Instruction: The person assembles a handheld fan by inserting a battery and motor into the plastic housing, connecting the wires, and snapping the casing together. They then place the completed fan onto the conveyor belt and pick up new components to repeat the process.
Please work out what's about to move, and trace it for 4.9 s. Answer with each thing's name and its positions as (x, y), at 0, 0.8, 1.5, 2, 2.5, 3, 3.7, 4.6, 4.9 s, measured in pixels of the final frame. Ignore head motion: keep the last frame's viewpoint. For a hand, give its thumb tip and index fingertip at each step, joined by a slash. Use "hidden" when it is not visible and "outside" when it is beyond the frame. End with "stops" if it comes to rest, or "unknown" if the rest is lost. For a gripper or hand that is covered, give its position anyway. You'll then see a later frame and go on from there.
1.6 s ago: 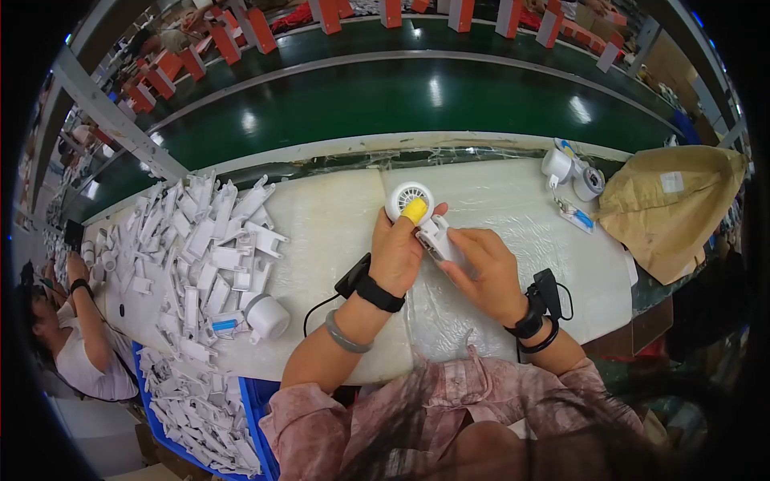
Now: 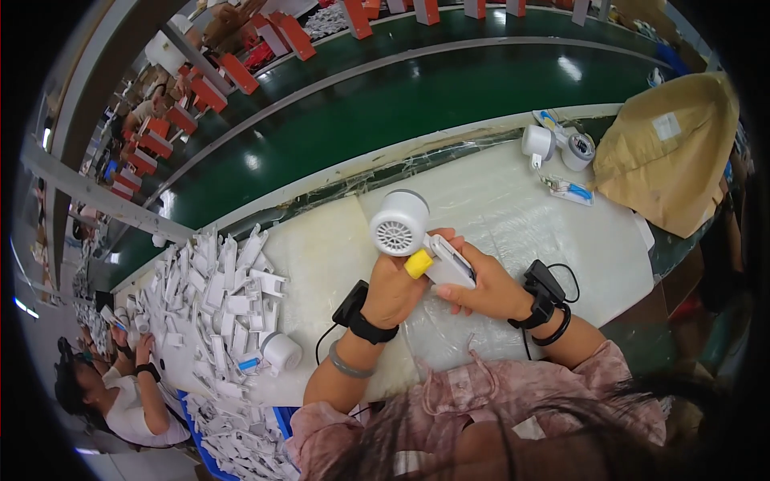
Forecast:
white handheld fan: (426, 244) (409, 241) (409, 237) (411, 240) (412, 242) (412, 234) (298, 133) (279, 141) (279, 141)
round white fan motor head: (538, 142) (538, 142) (538, 142) (538, 142) (538, 142) (538, 142) (538, 142) (538, 142) (520, 171)
fan handle housing with blue battery: (570, 191) (570, 191) (570, 191) (570, 191) (570, 191) (570, 191) (570, 191) (570, 191) (530, 216)
left hand: (436, 256)/(432, 218) (397, 239)/(393, 216) (391, 238)/(392, 215) (395, 240)/(386, 218) (397, 244)/(379, 218) (398, 237)/(395, 213) (297, 150)/(278, 140) (332, 164)/(325, 147) (439, 244)/(440, 217)
right hand: (441, 287)/(440, 259) (436, 307)/(438, 259) (435, 297)/(437, 256) (439, 290)/(438, 273) (443, 281)/(437, 274) (440, 290)/(438, 275) (431, 306)/(430, 290) (527, 199)/(527, 192) (498, 204)/(489, 190)

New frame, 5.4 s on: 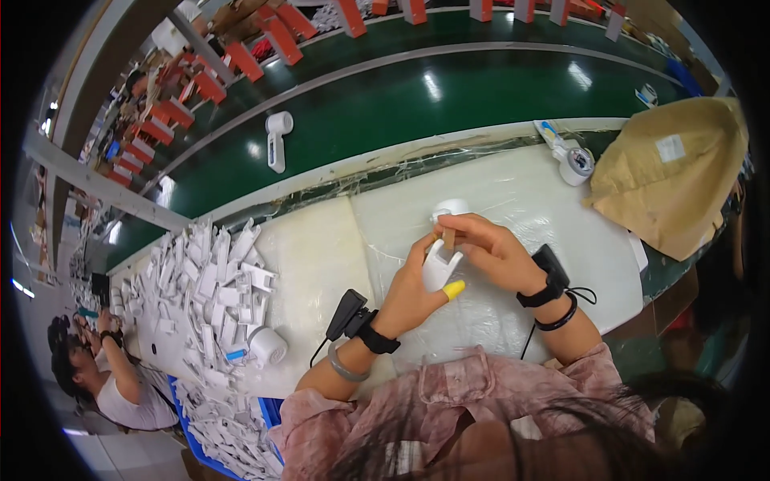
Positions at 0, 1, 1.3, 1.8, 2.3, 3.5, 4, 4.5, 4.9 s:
round white fan motor head: (450, 213) (412, 303) (462, 287) (454, 289) (455, 290) (452, 290) (458, 288) (457, 288) (450, 269)
fan handle housing with blue battery: (439, 266) (428, 271) (424, 257) (435, 270) (440, 276) (437, 277) (442, 273) (443, 274) (426, 270)
left hand: (457, 284)/(434, 232) (413, 271)/(428, 254) (420, 259)/(428, 245) (427, 287)/(435, 250) (433, 291)/(434, 251) (435, 282)/(442, 255) (442, 282)/(443, 258) (440, 284)/(442, 263) (413, 257)/(430, 258)
right hand: (467, 251)/(444, 219) (452, 276)/(449, 264) (461, 260)/(460, 253) (455, 269)/(455, 265) (455, 276)/(453, 268) (456, 274)/(454, 268) (458, 272)/(455, 265) (454, 275)/(454, 267) (444, 293)/(444, 241)

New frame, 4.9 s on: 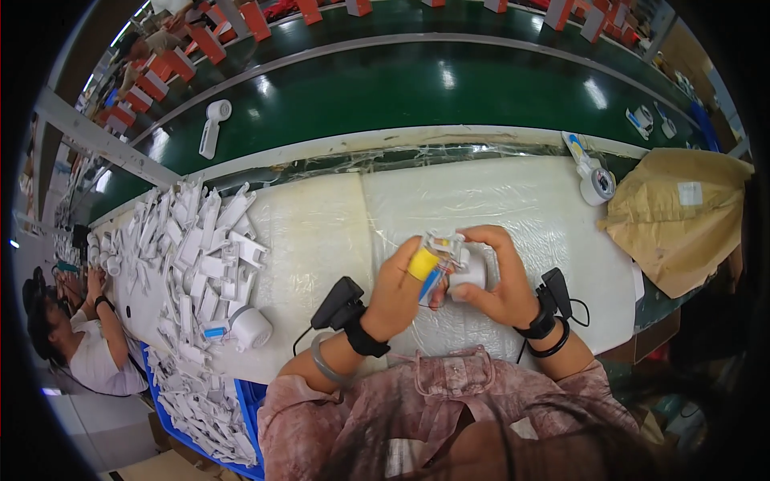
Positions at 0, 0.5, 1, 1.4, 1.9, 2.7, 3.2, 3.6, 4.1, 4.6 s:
round white fan motor head: (468, 273) (488, 255) (505, 243) (483, 257) (476, 251) (480, 274) (466, 271) (424, 221) (400, 210) (400, 217)
fan handle housing with blue battery: (434, 267) (419, 243) (424, 247) (411, 259) (415, 273) (428, 297) (413, 323) (418, 300) (420, 286) (421, 289)
left hand: (430, 254)/(445, 257) (425, 245)/(431, 225) (431, 259)/(434, 237) (422, 255)/(428, 232) (423, 285)/(439, 257) (444, 298)/(445, 289) (464, 284)/(466, 267) (431, 238)/(438, 223) (411, 227)/(407, 201) (415, 236)/(403, 207)
right hand: (454, 296)/(464, 241) (482, 277)/(475, 231) (510, 257)/(499, 205) (494, 278)/(475, 253) (499, 263)/(473, 255) (504, 284)/(467, 273) (491, 279)/(456, 263) (480, 284)/(469, 260) (431, 321)/(435, 254) (423, 341)/(436, 261)

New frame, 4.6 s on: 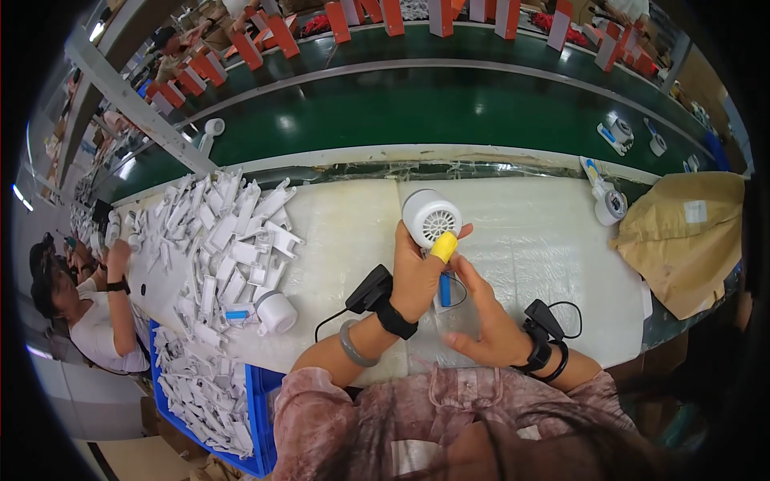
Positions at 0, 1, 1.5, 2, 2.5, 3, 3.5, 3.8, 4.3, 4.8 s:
round white fan motor head: (432, 219) (410, 207) (418, 195) (419, 186) (420, 178) (385, 180) (381, 185) stops
fan handle housing with blue battery: (446, 286) (437, 279) (436, 273) (449, 247) (438, 243) (427, 240) (417, 250) stops
white plastic handle cover: hidden hidden hidden hidden (243, 244) (388, 175) (473, 264) (464, 246) (470, 240) (447, 246)
left hand: (445, 236)/(434, 211) (420, 215)/(429, 201) (423, 206)/(430, 189) (432, 202)/(432, 176) (429, 188)/(436, 187) (395, 182)/(409, 180) (385, 192)/(397, 180) (391, 194)/(396, 184) (391, 195)/(395, 184) (399, 198)/(393, 186)
right hand: (444, 335)/(462, 259) (459, 306)/(460, 289) (466, 293)/(450, 275) (298, 237)/(299, 228) (255, 249)/(250, 230) (387, 192)/(375, 176) (473, 280)/(489, 251) (472, 271)/(481, 237) (476, 261)/(478, 236) (449, 260)/(447, 229)

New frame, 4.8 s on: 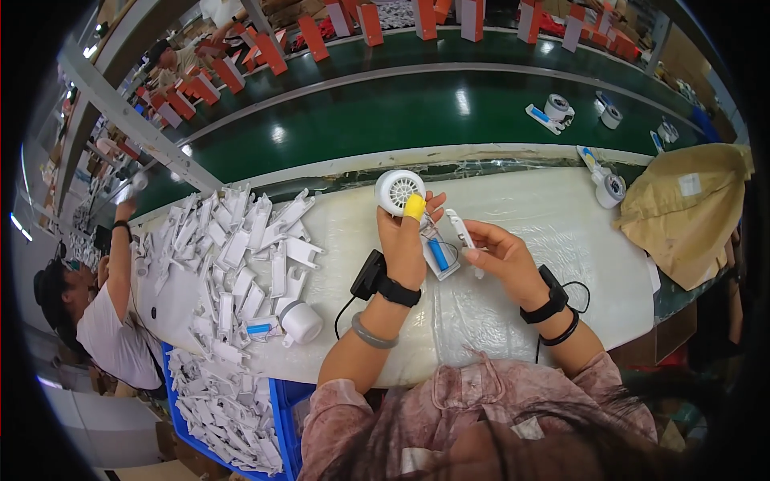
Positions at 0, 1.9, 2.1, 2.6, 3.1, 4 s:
white plastic handle cover: (464, 242) (444, 252) (453, 244) (453, 241) (447, 248) (449, 252)
left hand: (415, 199)/(408, 189) (413, 205)/(405, 195) (404, 203)/(400, 193) (419, 206)/(413, 194) (420, 209)/(411, 198) (423, 214)/(415, 201)
right hand: (468, 254)/(462, 225) (450, 277)/(448, 236) (462, 271)/(468, 228) (459, 263)/(455, 227) (448, 274)/(452, 232) (448, 275)/(456, 235)

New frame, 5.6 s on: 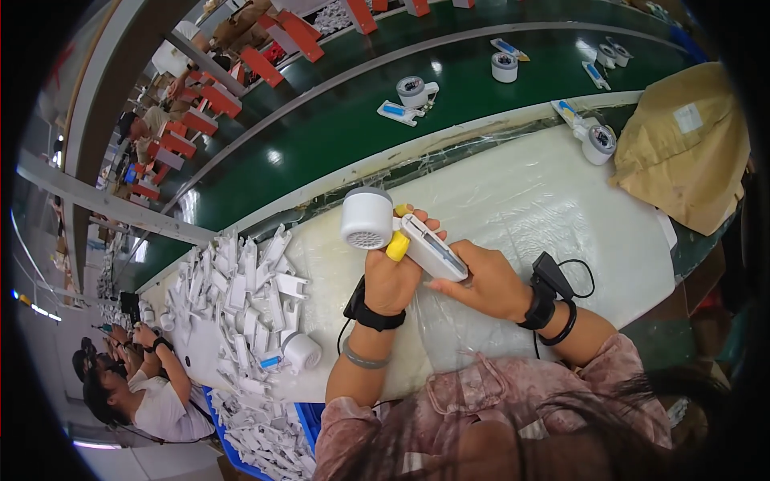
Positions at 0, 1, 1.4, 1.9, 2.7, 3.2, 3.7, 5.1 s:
round white fan motor head: (367, 218) (368, 225) (398, 228) (409, 231) (410, 230) (409, 230) (403, 231) (407, 241)
fan handle housing with blue battery: (439, 243) (432, 258) (444, 280) (449, 281) (451, 285) (450, 285) (446, 276) (450, 280)
white plastic handle cover: (428, 254) (420, 263) (434, 284) (440, 285) (441, 288) (440, 289) (436, 279) (440, 284)
left hand: (403, 232)/(406, 207) (334, 240)/(398, 214) (365, 244)/(433, 226) (374, 251)/(439, 231) (372, 237)/(435, 227) (371, 240)/(431, 227) (364, 241)/(435, 232) (386, 270)/(438, 237)
right hand: (435, 287)/(447, 257) (438, 286)/(445, 264) (451, 265)/(455, 253) (452, 269)/(458, 261) (454, 265)/(451, 258) (453, 267)/(456, 260) (441, 282)/(460, 262) (454, 269)/(454, 260)

